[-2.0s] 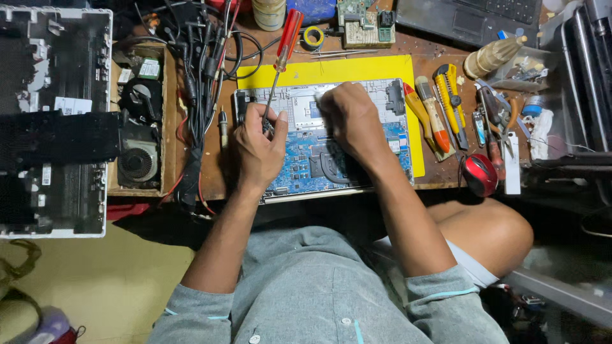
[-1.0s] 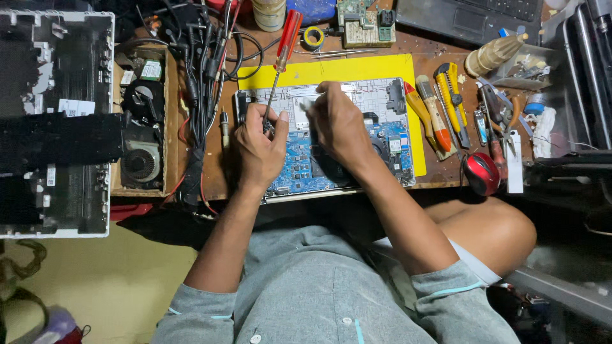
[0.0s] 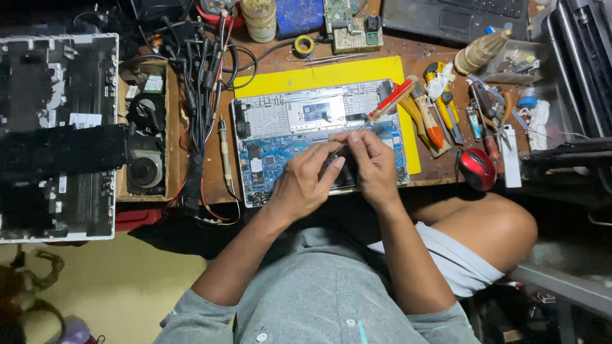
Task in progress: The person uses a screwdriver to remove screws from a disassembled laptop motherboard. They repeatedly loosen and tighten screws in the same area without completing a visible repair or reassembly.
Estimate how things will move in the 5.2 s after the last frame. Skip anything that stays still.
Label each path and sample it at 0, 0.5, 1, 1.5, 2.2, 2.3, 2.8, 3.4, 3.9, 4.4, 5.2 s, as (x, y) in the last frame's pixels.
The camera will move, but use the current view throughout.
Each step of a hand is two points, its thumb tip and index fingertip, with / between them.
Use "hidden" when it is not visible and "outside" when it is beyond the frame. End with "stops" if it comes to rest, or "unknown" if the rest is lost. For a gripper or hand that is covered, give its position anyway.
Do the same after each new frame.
red-handled screwdriver: (367, 121) (390, 125) (388, 130) (383, 132) (386, 129) stops
left hand: (344, 162)/(344, 148) (338, 139)/(318, 120) (335, 145)/(311, 120) (310, 117)/(309, 114) (296, 98)/(293, 92) (302, 112)/(302, 102) (321, 110)/(317, 111) (329, 132)/(331, 122) (318, 150)/(332, 121) (324, 123)/(321, 122) (323, 110)/(323, 112)
right hand: (351, 133)/(337, 138) (384, 127)/(372, 136) (377, 132)/(365, 143) (372, 136)/(362, 149) (367, 133)/(362, 139) (371, 133)/(366, 137) (369, 134)/(363, 139) stops

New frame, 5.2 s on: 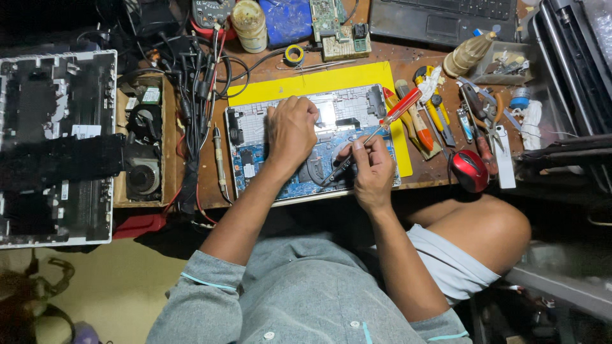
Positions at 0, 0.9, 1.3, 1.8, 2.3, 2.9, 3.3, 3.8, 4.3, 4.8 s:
left hand: (314, 117)/(314, 118) (303, 117)/(303, 115) (303, 142)/(316, 123) (302, 142)/(314, 124) (303, 145)/(314, 123) (230, 144)/(236, 130) (230, 148)/(240, 152) (229, 147)/(237, 152) stops
right hand: (357, 140)/(349, 147) (357, 142)/(351, 149) (356, 143)/(349, 149) (357, 142)/(350, 149) (357, 143)/(351, 150) (368, 139)/(362, 143) (366, 140)/(363, 143) (361, 141)/(358, 145) stops

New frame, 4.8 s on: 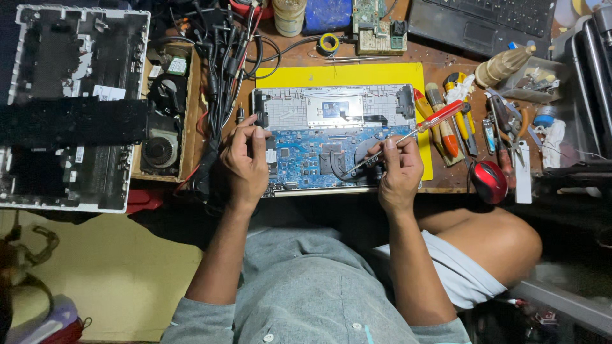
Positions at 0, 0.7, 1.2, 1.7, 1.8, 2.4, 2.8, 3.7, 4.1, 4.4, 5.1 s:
left hand: (256, 130)/(266, 137) (254, 130)/(264, 130) (309, 156)/(309, 135) (308, 149)/(317, 139) (307, 143)/(317, 135) (305, 129)/(314, 130) (314, 131)/(310, 137) (317, 129)/(314, 132) (304, 135)/(310, 131) (305, 127)/(311, 128) (316, 132)/(315, 133)

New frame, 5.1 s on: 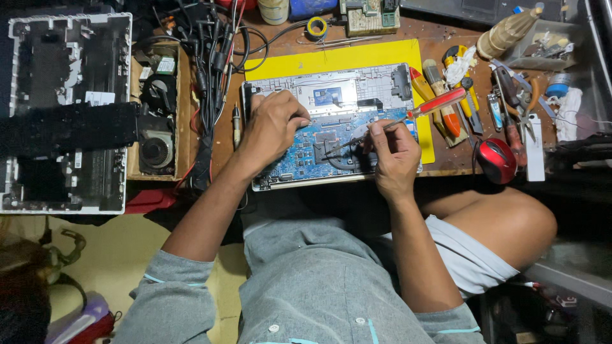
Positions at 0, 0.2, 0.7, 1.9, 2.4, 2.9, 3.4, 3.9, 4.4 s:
left hand: (308, 121)/(307, 122) (308, 119)/(307, 121) (305, 118)/(304, 115) (301, 121)/(301, 111) (298, 129)/(302, 126) (305, 124)/(307, 127) (308, 119)/(307, 120) stops

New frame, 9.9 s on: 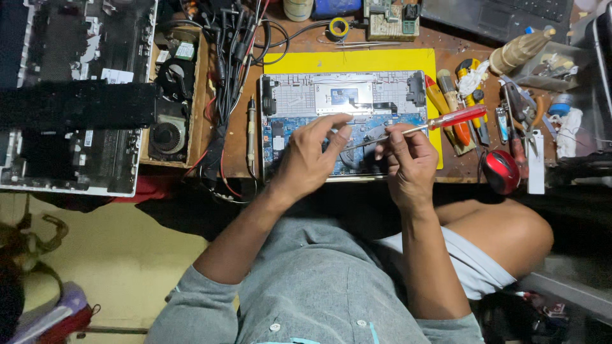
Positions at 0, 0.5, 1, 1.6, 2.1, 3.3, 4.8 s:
red-handled screwdriver: (417, 129) (400, 131) (389, 129) (423, 161) (427, 169) (353, 122) (251, 104)
left hand: (348, 127)/(352, 117) (351, 141)/(355, 126) (347, 141)/(345, 138) (340, 151)/(346, 149) (335, 147)/(337, 149) (259, 143)/(265, 143) (256, 122)/(256, 122)
right hand: (394, 132)/(390, 130) (386, 133)/(381, 129) (377, 133)/(373, 129) (412, 159)/(415, 154) (409, 162)/(414, 162) (318, 127)/(319, 124) (244, 129)/(246, 108)

